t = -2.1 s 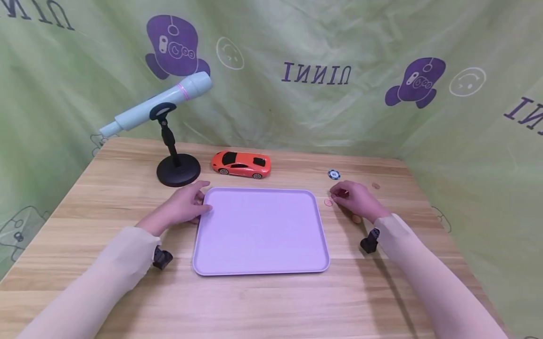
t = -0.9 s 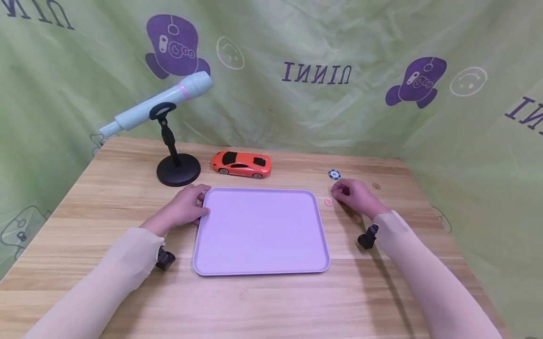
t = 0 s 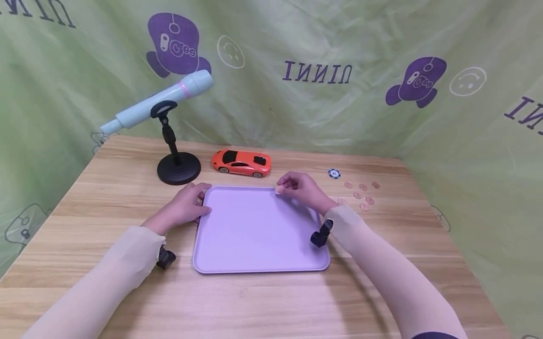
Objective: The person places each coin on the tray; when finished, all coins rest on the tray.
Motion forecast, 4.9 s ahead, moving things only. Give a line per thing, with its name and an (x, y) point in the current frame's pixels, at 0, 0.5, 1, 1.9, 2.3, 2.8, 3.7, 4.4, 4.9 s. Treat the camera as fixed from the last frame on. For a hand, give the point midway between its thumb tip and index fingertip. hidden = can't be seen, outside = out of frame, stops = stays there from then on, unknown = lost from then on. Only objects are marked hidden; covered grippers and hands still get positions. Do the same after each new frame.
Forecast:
copper coin: (279, 190) (244, 197) (231, 197) (223, 200) stops
right hand: (279, 189) (243, 197) (228, 197) (223, 198) (222, 197) (256, 192) (327, 200) stops

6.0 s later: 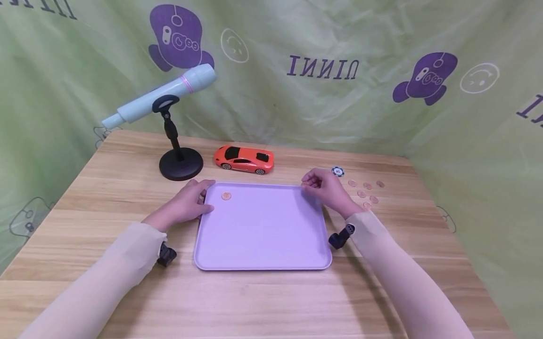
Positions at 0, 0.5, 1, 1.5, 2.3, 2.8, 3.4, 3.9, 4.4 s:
copper coin: (305, 185) (263, 189) (243, 195) (244, 195) stops
right hand: (304, 186) (262, 190) (242, 194) (244, 195) (247, 196) (249, 195) (294, 192) (338, 194) (345, 200)

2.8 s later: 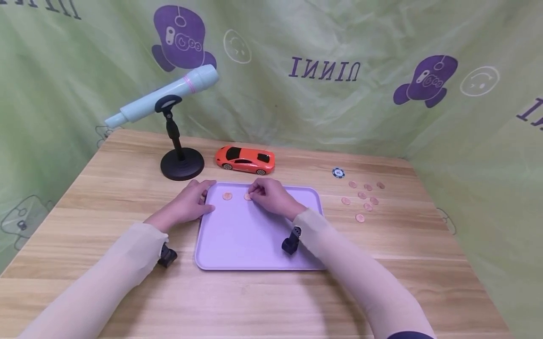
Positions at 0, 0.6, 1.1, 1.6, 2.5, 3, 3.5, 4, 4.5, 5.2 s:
copper coin: (345, 201) (345, 201) (345, 201) (345, 202) (345, 200) (326, 189) (285, 190) (265, 196) stops
right hand: (250, 196) (295, 193) (339, 195) (345, 201) (345, 201) (326, 188) (284, 189) (264, 196) stops

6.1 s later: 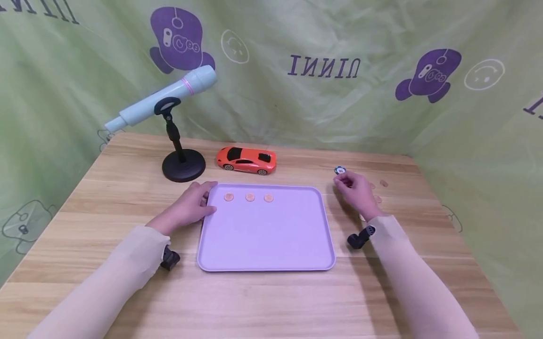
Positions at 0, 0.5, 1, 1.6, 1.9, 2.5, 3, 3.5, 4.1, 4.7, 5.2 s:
copper coin: (354, 183) (354, 183) (354, 182) (355, 183) (355, 183) (354, 183) (321, 185) (292, 195) (285, 197) stops
right hand: (337, 182) (357, 180) (355, 181) (356, 184) (355, 184) (354, 183) (322, 183) (291, 194) (285, 197) stops

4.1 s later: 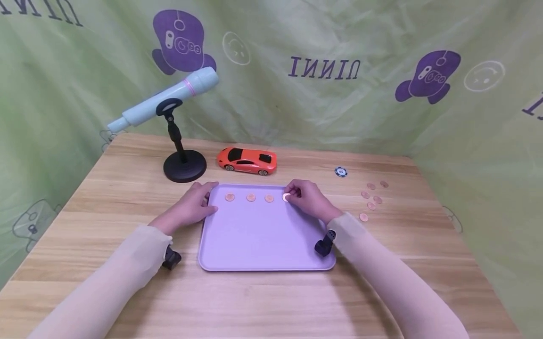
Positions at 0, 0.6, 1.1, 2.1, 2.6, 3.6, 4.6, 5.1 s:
copper coin: (365, 194) (365, 194) (365, 194) (365, 194) (365, 194) (364, 195) (352, 192) (324, 192)
right hand: (285, 197) (285, 198) (286, 198) (358, 191) (366, 194) (364, 194) (353, 192) (325, 190)

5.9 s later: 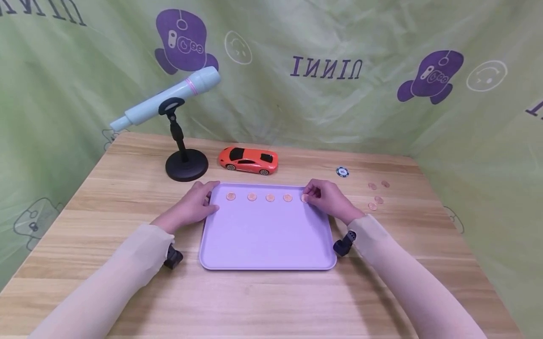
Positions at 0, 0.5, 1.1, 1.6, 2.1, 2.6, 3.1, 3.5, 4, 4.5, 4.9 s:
copper coin: (372, 186) (372, 186) (372, 186) (372, 186) (372, 186) (373, 186) (372, 185) (372, 186) (373, 186) (363, 180) (323, 180)
right hand: (305, 198) (304, 198) (305, 198) (333, 185) (370, 186) (374, 186) (373, 185) (373, 185) (371, 189) (361, 181) (324, 179)

